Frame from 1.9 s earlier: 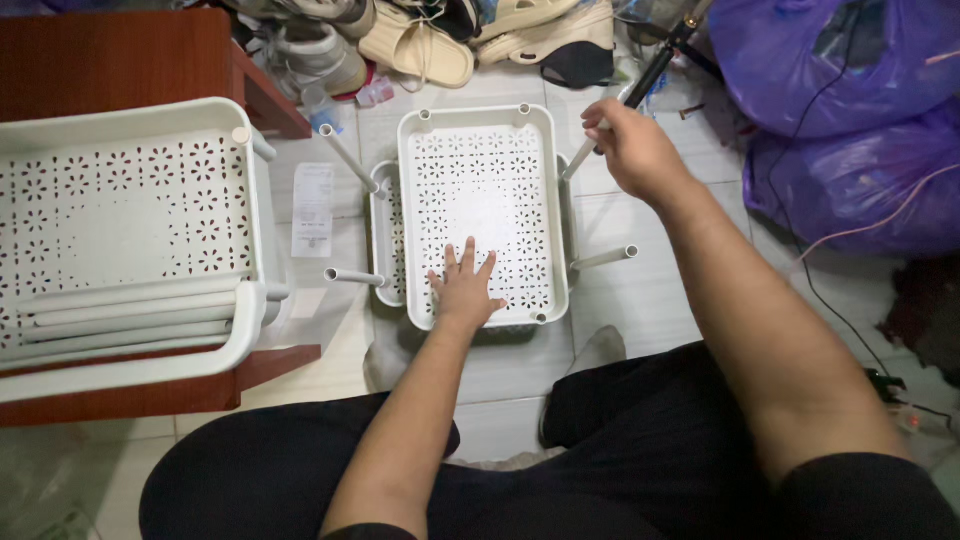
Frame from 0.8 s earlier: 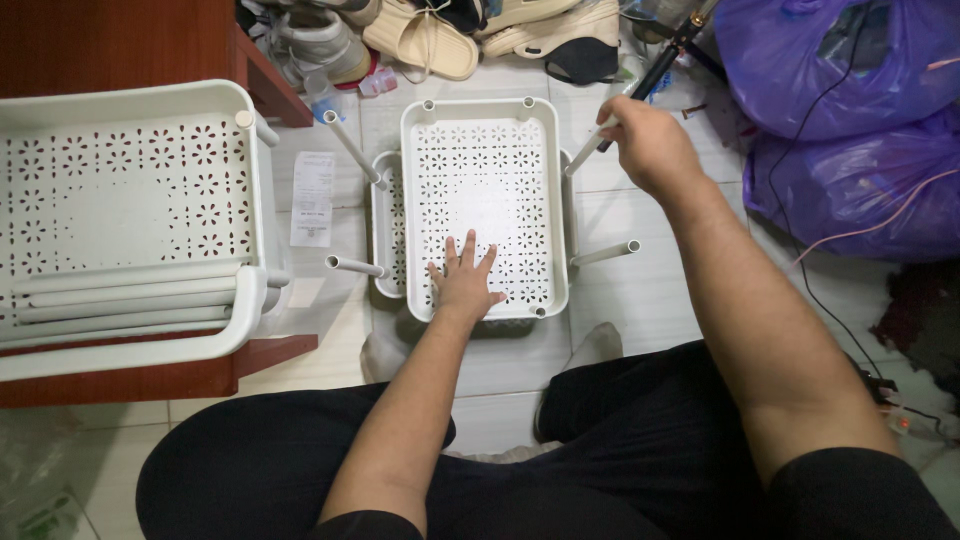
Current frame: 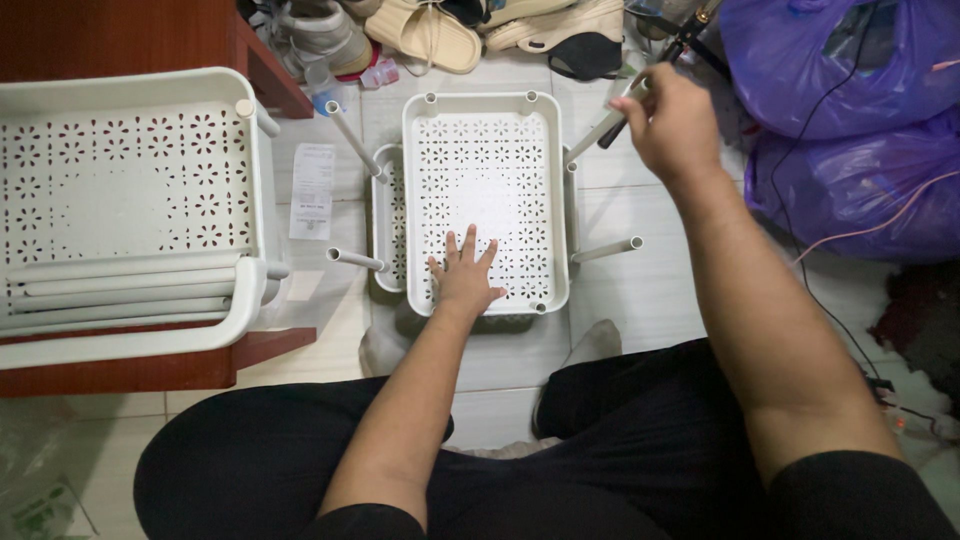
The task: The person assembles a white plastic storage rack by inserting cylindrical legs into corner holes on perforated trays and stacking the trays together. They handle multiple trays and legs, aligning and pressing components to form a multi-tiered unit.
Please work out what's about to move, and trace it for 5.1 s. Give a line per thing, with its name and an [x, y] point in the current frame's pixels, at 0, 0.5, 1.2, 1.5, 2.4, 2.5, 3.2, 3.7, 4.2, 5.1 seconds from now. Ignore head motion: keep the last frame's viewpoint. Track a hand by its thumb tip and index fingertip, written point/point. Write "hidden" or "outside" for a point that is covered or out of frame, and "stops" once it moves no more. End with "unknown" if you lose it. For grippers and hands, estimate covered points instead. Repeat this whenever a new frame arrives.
white perforated tray: [485, 204] [485, 204] [485, 204] [485, 204] [485, 204] [485, 204] [485, 204] [488, 208] [466, 195] [463, 194]
white plastic tube: [603, 125] [597, 145] [488, 228] [488, 230] [480, 228] stops
white plastic tube: [606, 249] [606, 249] [606, 249] [606, 249] [616, 278] [616, 279] [609, 264] [601, 255] stops
left hand: [504, 297]/[494, 242] [552, 220]/[537, 179] [499, 253]/[484, 243] [498, 246]/[482, 230] [485, 341]/[469, 287] [473, 331]/[466, 293] [471, 300]/[475, 288] [570, 304]/[568, 281] [568, 286]/[562, 284] [572, 265]/[576, 253]
right hand: [613, 101]/[642, 86] [628, 79]/[635, 71] [588, 178]/[587, 155] [610, 191]/[608, 168] [643, 275]/[627, 259] [639, 276]/[628, 262] [613, 257]/[627, 240] [589, 248]/[603, 247] [605, 258]/[605, 248] [605, 259]/[603, 249]

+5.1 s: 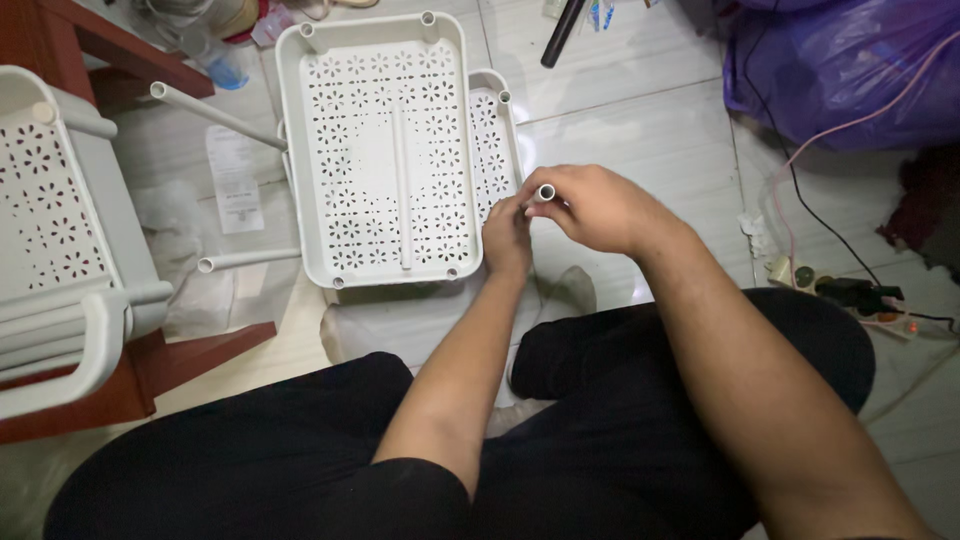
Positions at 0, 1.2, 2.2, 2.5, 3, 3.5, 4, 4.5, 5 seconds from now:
white perforated tray: [381, 152] [381, 152] [381, 152] [381, 152] [383, 143] [381, 143] [380, 148] [399, 147] [401, 158]
white perforated tray with wheels: [413, 165] [407, 163] [410, 165] [400, 171] [400, 171] [400, 171] [400, 171] [400, 171] [410, 184]
white plastic tube: [535, 199] [536, 192] [557, 181] [559, 185] [544, 194] [538, 195] [558, 127] [428, 174] [506, 184]
left hand: [523, 211]/[526, 196] [520, 259]/[519, 225] [523, 263]/[524, 228] [523, 217]/[520, 218] [480, 220]/[441, 188] [479, 221]/[440, 189] [468, 215]/[438, 190] [355, 221]/[332, 186] [350, 242]/[308, 219]
right hand: [530, 212]/[530, 199] [515, 238]/[517, 211] [575, 213]/[575, 200] [576, 204]/[581, 196] [565, 206]/[573, 202] [569, 196]/[582, 200] [591, 119]/[608, 121] [462, 205]/[455, 190] [521, 213]/[515, 197]

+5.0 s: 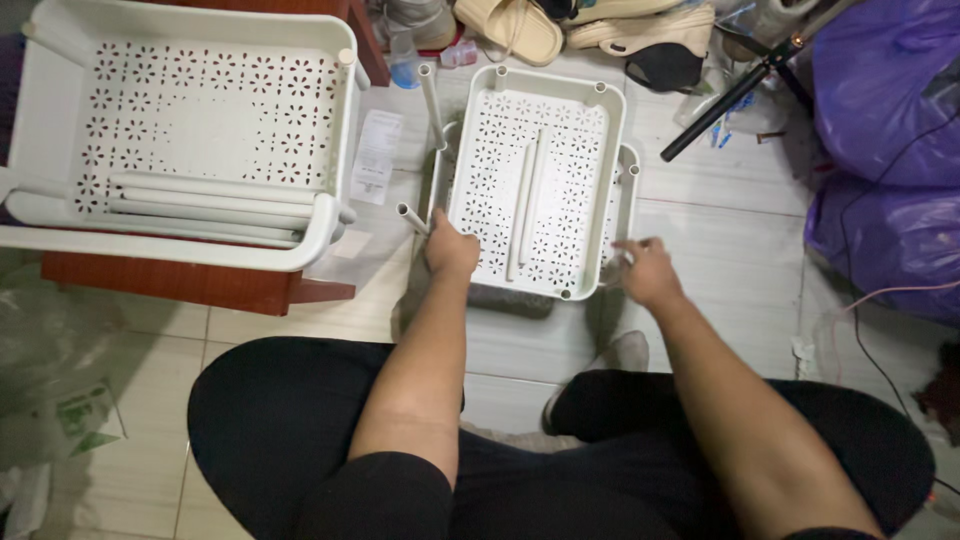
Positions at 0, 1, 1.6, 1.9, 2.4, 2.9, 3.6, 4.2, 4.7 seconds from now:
white perforated tray: [537, 181] [605, 192] stops
white perforated tray with wheels: [533, 206] [579, 206] [595, 210] stops
white plastic tube: [415, 220] [415, 220] [494, 227] [493, 229] [498, 229] [498, 226] [617, 168] [662, 154] [612, 224]
left hand: [466, 236]/[436, 207] [518, 259]/[506, 259] [504, 238]/[494, 232] [502, 239]/[497, 227] [498, 243]/[497, 227] [499, 244]/[500, 230] [559, 219]/[553, 219] [602, 247]/[596, 247] [545, 230]/[538, 222]
right hand: [620, 257]/[616, 244] [681, 187]/[687, 169] [500, 236]/[484, 213] [501, 232]/[490, 220] [494, 233]/[498, 220] [503, 232]/[498, 214] [695, 121]/[704, 107] [624, 197]/[624, 198] [592, 263]/[614, 254]

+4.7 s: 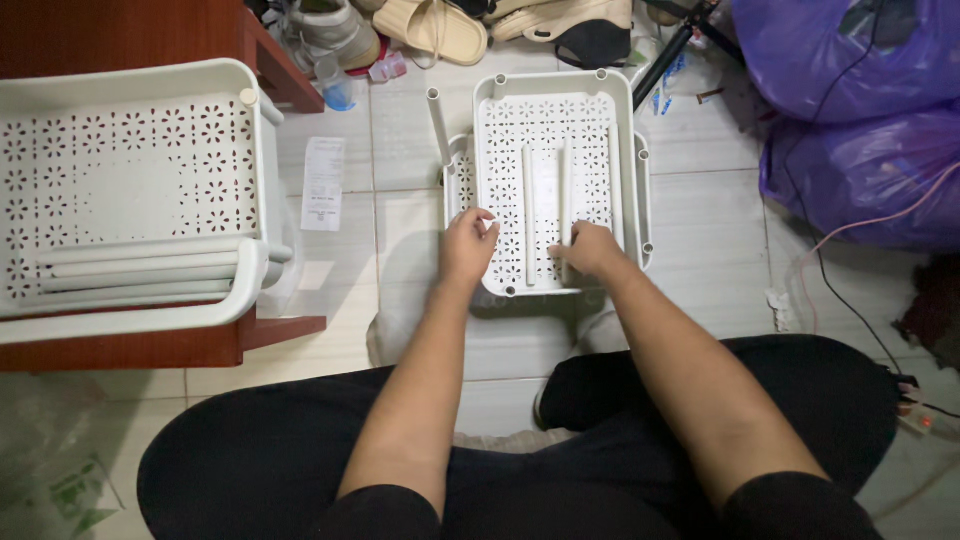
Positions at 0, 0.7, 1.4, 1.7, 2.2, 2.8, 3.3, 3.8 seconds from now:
white plastic tube: [567, 210] [539, 231] stops
white plastic tube: [441, 129] [441, 129] [436, 130] [434, 131] [426, 127] [431, 101] [573, 141] [583, 201]
left hand: [496, 229]/[488, 222] [472, 218]/[461, 220] [449, 227]/[445, 211] [448, 227]/[445, 214] [446, 226]/[445, 214] [439, 218]/[433, 202] [550, 205]/[550, 171] [574, 233]/[571, 214]
right hand: [552, 253]/[573, 240] [529, 219]/[552, 208] [432, 113]/[421, 95] [433, 113]/[428, 102] [427, 113]/[427, 97] [432, 55]/[455, 28] [587, 89]/[607, 90] [569, 213]/[566, 201]

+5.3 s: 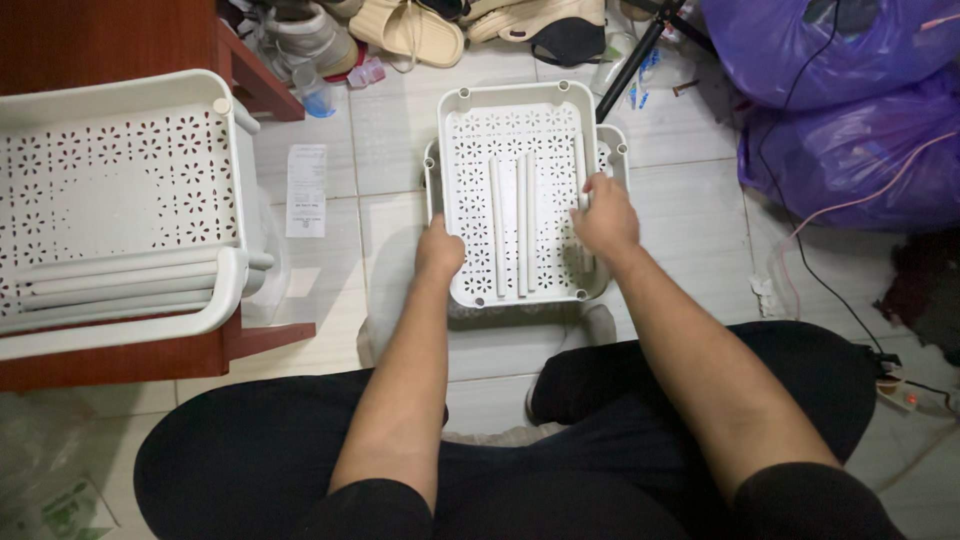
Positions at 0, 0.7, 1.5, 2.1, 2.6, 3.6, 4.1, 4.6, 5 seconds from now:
white perforated tray: [522, 195] [555, 165] [622, 172] [638, 210] [668, 202] [627, 178] [624, 171] stops
white perforated tray with wheels: [528, 202] [528, 202] [448, 201] [456, 198] [448, 200] [433, 203] [418, 212] [436, 210] [454, 210]
left hand: [448, 240]/[450, 221] [482, 207]/[478, 200] [366, 264]/[353, 240] [376, 263]/[361, 241] [371, 264]/[356, 247] [421, 262]/[385, 277] [366, 257]/[346, 241] [386, 240]/[360, 221] [403, 231]/[382, 199]
right hand: [573, 210]/[590, 188] [630, 194]/[639, 188] [689, 209]/[700, 201] [709, 233]/[719, 229] [707, 257]/[713, 257] [596, 242]/[586, 246] [574, 230]/[597, 252] [539, 250]/[528, 252] [540, 281]/[530, 280]

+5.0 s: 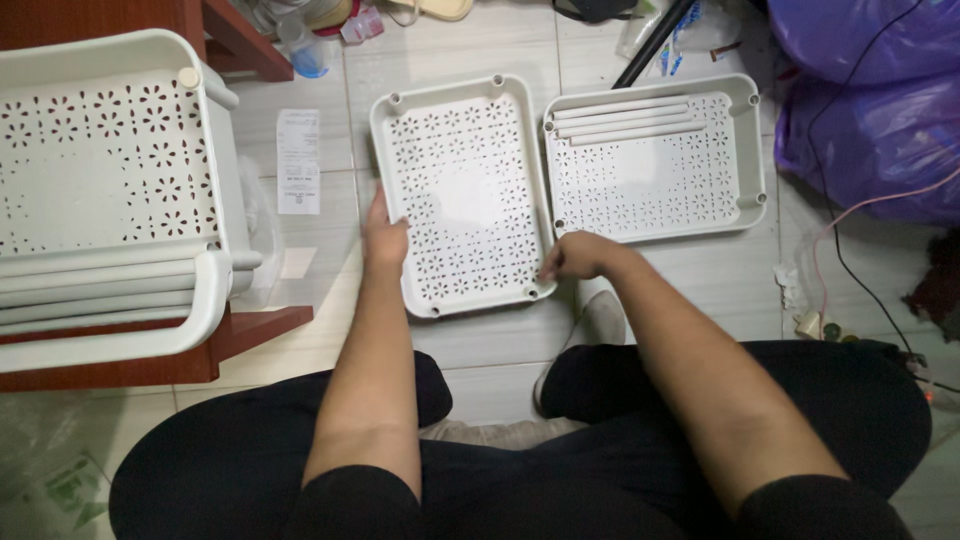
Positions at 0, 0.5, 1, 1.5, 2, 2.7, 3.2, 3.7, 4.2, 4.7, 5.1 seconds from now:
white perforated tray: [654, 160] [654, 160] [665, 163] [687, 163] [682, 171] stops
white perforated tray with wheels: [462, 195] [479, 172] [480, 172] [497, 169] stops
white perforated basket with handle: [86, 195] [86, 195] [86, 195] [86, 195] [90, 173] [75, 51] outside [505, 77] [509, 135] [504, 141] [502, 147]
left hand: [406, 218]/[383, 183] [420, 227]/[398, 178] [412, 228]/[399, 179] [424, 153]/[417, 120] [219, 191]/[165, 143] [159, 191]/[164, 169] [404, 273]/[416, 271] [488, 284]/[491, 279] [465, 271]/[465, 269] [433, 249]/[430, 248] [425, 239]/[423, 234]
right hand: [553, 280]/[542, 278] [563, 261]/[554, 257] [607, 245]/[605, 246] [607, 240]/[602, 226] [573, 252]/[571, 234] [552, 277]/[546, 260] [644, 188]/[586, 171] [593, 251]/[592, 200] [536, 290]/[551, 250] [500, 304]/[517, 275] [589, 229]/[589, 199]

